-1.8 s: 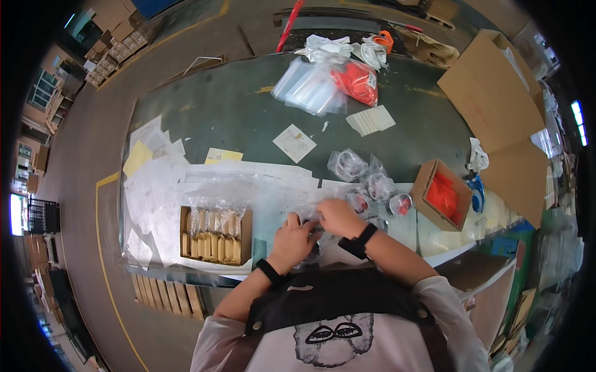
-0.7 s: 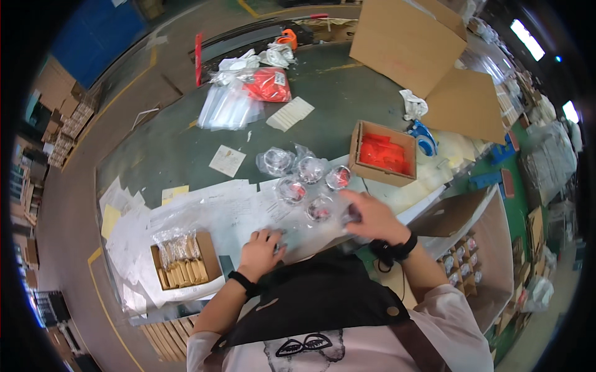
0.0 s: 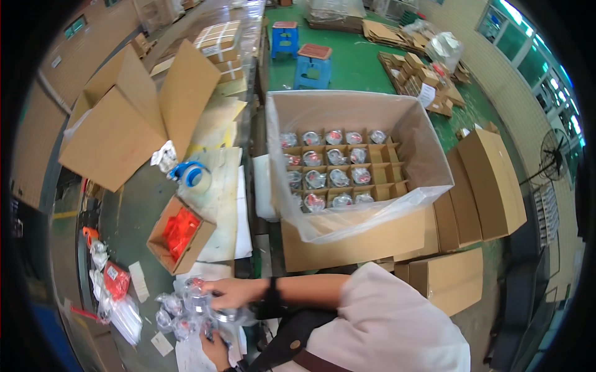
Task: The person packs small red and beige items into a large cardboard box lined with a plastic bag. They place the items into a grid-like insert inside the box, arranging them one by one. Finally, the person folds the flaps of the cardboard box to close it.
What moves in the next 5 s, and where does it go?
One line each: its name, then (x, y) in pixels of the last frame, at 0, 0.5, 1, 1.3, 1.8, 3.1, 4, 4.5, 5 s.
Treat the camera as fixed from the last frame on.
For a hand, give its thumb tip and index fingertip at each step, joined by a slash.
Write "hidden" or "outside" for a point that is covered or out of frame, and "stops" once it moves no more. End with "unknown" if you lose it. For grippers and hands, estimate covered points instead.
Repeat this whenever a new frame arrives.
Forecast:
bagged metal cup with red part: (212, 333) (263, 280) (374, 178) (380, 191) (387, 195) hidden hidden (383, 194) (383, 194)
bagged metal cup with red part: (226, 313) (374, 151) stops
bagged metal cup with red part: (198, 299) (381, 167) (378, 171) stops
bagged metal cup with red part: (171, 315) (171, 315) (171, 315) (171, 315) (171, 315) (171, 315) (179, 313) (401, 139) (390, 130)
bagged metal cup with red part: (182, 338) (182, 338) (182, 338) (182, 338) (182, 338) (182, 338) (340, 217) (401, 157) (388, 156)
bagged metal cup with red part: hidden hidden hidden hidden hidden hidden (173, 314) (239, 266) (354, 176)
bagged metal cup with red part: (162, 334) (162, 334) (162, 334) (162, 334) (162, 334) (162, 334) (163, 322) (226, 286) (350, 201)
left hand: (215, 333)/(205, 329) (278, 289)/(264, 282) (382, 189)/(369, 186) (391, 206)/(379, 204) (397, 191)/(383, 189) (214, 303)/(198, 317) (187, 321)/(175, 321) (173, 329)/(167, 328) (343, 204)/(340, 196)
right hand: (216, 308)/(206, 300) (372, 157)/(374, 152) (407, 153)/(403, 148) (456, 192)/(452, 186) (426, 185)/(422, 177) (377, 117)/(373, 117) (191, 316)/(183, 308) (400, 142)/(403, 133) (385, 150)/(391, 147)

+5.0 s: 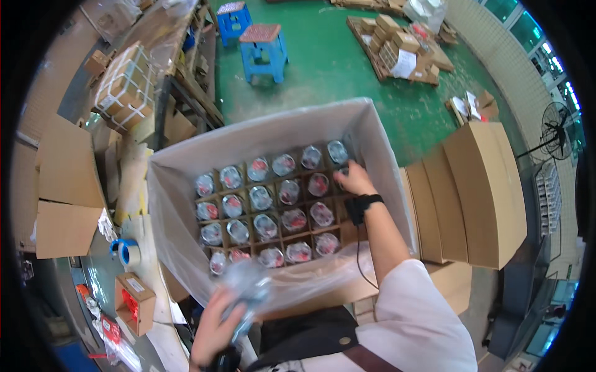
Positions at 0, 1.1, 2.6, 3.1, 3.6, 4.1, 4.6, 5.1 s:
small cardboard box of beige packets: outside outside outside outside (174, 368) (146, 324) (148, 322) (144, 318)
clear bubble wrap sheet: outside outside outside outside outside (129, 326) stops
bagged metal cup with red part: (248, 279) (350, 205) stops
bagged metal cup with red part: (238, 316) (357, 233) stops
bunch of beige packets: hidden hidden outside outside outside (146, 336) stops
left hand: (240, 309)/(240, 293) (330, 283)/(326, 277) outside outside outside (161, 338)/(158, 344) (161, 338)/(157, 339) (162, 337)/(147, 336)
right hand: (335, 175)/(347, 165) (348, 310)/(350, 305) (230, 356)/(229, 352) outside (159, 355)/(158, 342) (142, 309)/(140, 305) (154, 306)/(149, 301) (156, 314)/(145, 307)

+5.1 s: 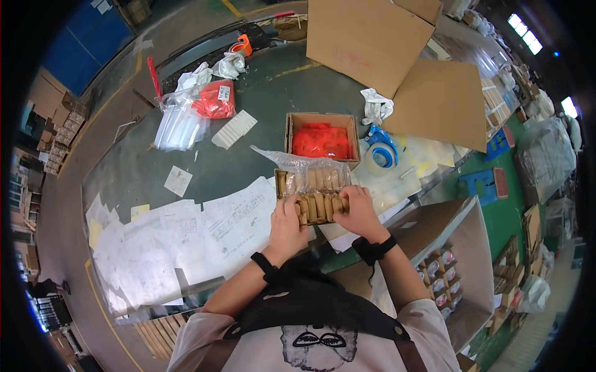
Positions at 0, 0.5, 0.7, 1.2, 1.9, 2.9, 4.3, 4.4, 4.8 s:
bunch of beige packets: (319, 206) (313, 218) (315, 216) (313, 207) (307, 200) (451, 296) (440, 290) (442, 291) (430, 281)
left hand: (303, 221)/(297, 198) (303, 231)/(301, 203) (310, 230)/(307, 204) (307, 217)/(299, 193) (288, 180)/(304, 179) (443, 275)/(440, 285) (437, 284)/(435, 278) (440, 285)/(437, 278) (428, 278)/(425, 271)
right hand: (339, 212)/(342, 194) (313, 232)/(317, 212) (315, 227)/(315, 205) (313, 217)/(310, 203) (334, 238)/(335, 210) (450, 300)/(456, 298) (435, 290)/(431, 287) (433, 294)/(433, 286) (440, 275)/(448, 272)

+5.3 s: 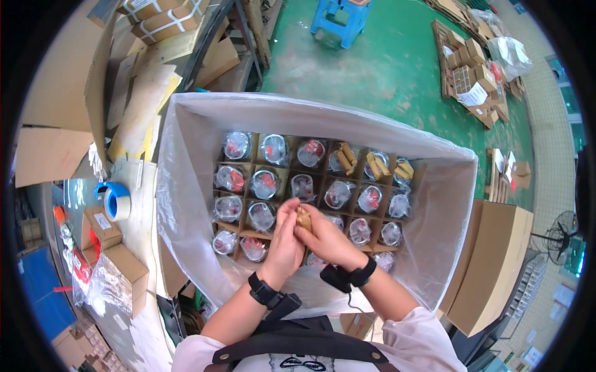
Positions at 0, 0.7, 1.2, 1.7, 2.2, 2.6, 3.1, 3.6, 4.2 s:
clear bubble wrap sheet: (109, 286) (114, 283) (200, 294) (165, 308) stops
bunch of beige packets: hidden hidden (108, 282) (113, 276) (114, 275) (115, 272) (117, 268) (118, 266) (106, 279)
left hand: (288, 212)/(297, 198) (98, 282)/(99, 281) (210, 327)/(206, 317) (126, 284)/(116, 278) (126, 280)/(120, 273) (127, 269)/(125, 269) (125, 270)/(124, 268) (126, 270)/(121, 267) (116, 282)/(106, 270)
right hand: (298, 226)/(303, 211) (279, 178)/(278, 160) (113, 277)/(117, 273) (125, 263)/(119, 246) (125, 271)/(117, 256) (123, 259)/(116, 248) (127, 267)/(113, 249) (125, 270)/(121, 255) (118, 277)/(107, 266)

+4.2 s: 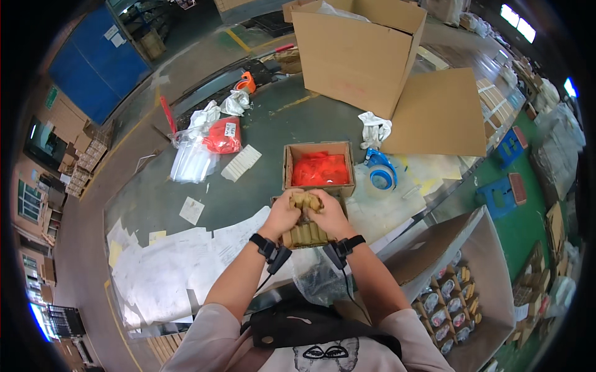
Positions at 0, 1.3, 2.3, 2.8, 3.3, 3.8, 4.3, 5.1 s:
bunch of beige packets: (305, 201) (444, 316) (426, 285) (410, 295) (429, 299) hidden hidden hidden
bunch of beige packets: (306, 235) (306, 235) (306, 235) (306, 235) (306, 235) (306, 235) (310, 230) (320, 241)
left hand: (293, 209)/(299, 191) (446, 321)/(446, 317) (434, 286)/(431, 279) (419, 298)/(417, 278) (435, 293)/(437, 290) (386, 298)/(387, 297) (307, 242)/(295, 222) (327, 253)/(320, 234)
right hand: (307, 211)/(309, 193) (452, 298)/(456, 290) (446, 235)/(453, 234) (424, 260)/(432, 251) (431, 301)/(427, 292) (451, 271)/(454, 264) (316, 234)/(323, 218) (332, 249)/(325, 233)

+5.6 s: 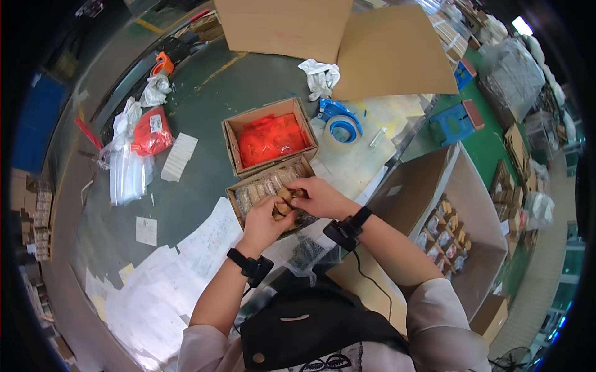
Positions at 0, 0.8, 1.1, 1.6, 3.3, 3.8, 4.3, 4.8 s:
bunch of beige packets: (283, 204) (322, 300) (377, 274) (427, 225) (440, 226) (440, 226) (440, 226) hidden
bunch of beige packets: hidden (306, 206) (290, 221) (218, 199) (414, 270) (442, 280) (448, 262) (459, 263)
left hand: (294, 217)/(284, 205) (306, 219)/(301, 204) (295, 229)/(297, 216) (221, 182)/(237, 172) (432, 259)/(427, 252) (447, 270)/(455, 263) (429, 269)/(429, 267) (378, 249)/(370, 240)
right hand: (295, 202)/(291, 191) (325, 302)/(306, 285) (388, 285)/(379, 251) (425, 229)/(430, 220) (445, 255)/(455, 247) (453, 273)/(444, 269) (450, 267)/(454, 259) (467, 254)/(468, 248)

